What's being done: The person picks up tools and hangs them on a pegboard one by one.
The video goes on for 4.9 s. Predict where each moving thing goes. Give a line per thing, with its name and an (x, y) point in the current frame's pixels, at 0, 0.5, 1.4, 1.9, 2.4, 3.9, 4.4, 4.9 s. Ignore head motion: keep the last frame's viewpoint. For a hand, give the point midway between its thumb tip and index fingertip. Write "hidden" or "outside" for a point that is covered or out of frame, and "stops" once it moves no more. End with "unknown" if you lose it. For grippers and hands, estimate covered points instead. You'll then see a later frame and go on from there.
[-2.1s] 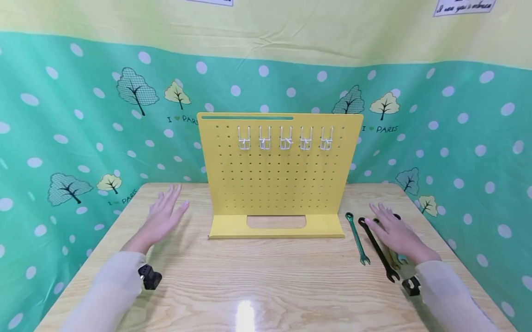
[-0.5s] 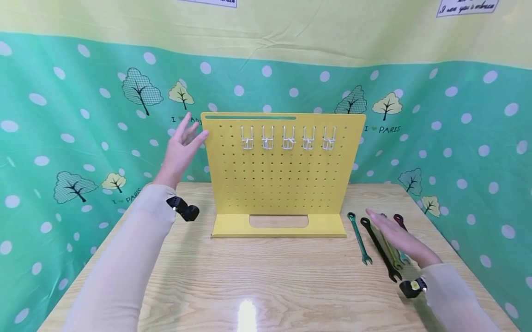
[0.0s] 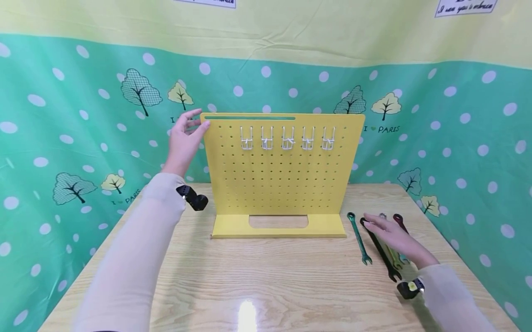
green wrench: (359, 239) (359, 239) (359, 239) (359, 239) (358, 238) (361, 236) (362, 233) (351, 226)
right hand: (365, 220) (359, 223) (356, 232) (355, 237) (356, 239) (357, 231) (357, 227) (346, 221)

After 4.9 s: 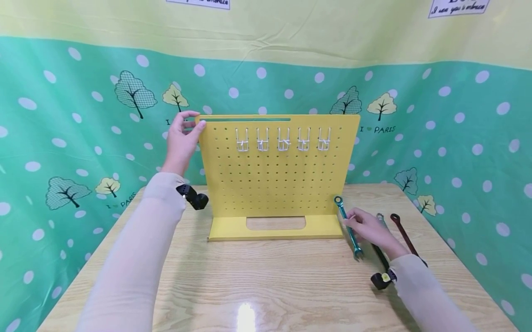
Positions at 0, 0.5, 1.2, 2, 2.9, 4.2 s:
green wrench: (348, 227) (326, 219) (286, 209) (251, 179) (247, 174) (243, 168)
right hand: (343, 222) (320, 215) (279, 204) (244, 174) stops

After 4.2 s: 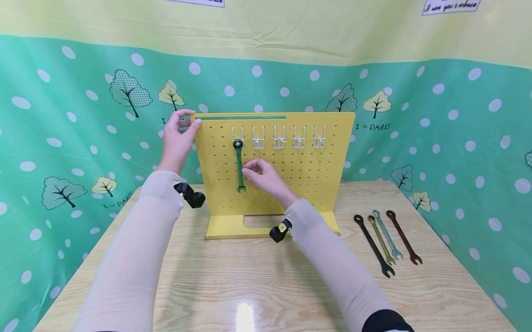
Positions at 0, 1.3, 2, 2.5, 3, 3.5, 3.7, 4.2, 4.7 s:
right hand: (240, 170) (281, 191) (334, 212) (360, 225) (367, 233) (367, 238) (367, 239) (368, 238) (369, 235)

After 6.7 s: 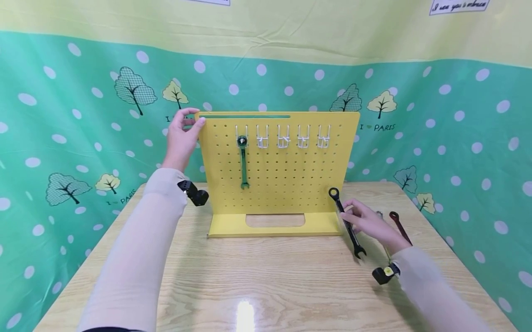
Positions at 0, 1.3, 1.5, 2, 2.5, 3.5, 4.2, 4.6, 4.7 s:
black wrench: (347, 222) (278, 186) (273, 180) (266, 175) (265, 177) (263, 170) stops
right hand: (339, 212) (272, 176) (267, 169) (260, 164) (259, 166) (258, 164) (260, 164) stops

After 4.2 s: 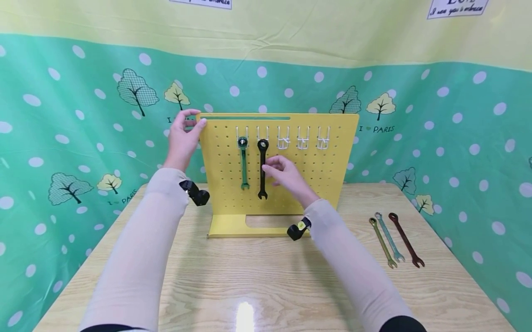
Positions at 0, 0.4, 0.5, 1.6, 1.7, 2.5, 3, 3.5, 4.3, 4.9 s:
right hand: (260, 165) (262, 166) (262, 167) (291, 188) (296, 190) (349, 213) (372, 226) (379, 234) (379, 237) (381, 241)

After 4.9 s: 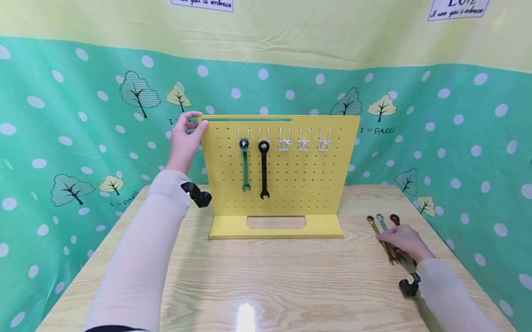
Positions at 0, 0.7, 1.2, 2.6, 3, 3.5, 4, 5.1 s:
gold wrench: (382, 240) (382, 240) (383, 241) (380, 230) (373, 225) (357, 216) (329, 203) (297, 172)
right hand: (382, 242) (381, 242) (381, 238) (375, 227) (367, 222) (351, 213) (324, 200) (293, 168)

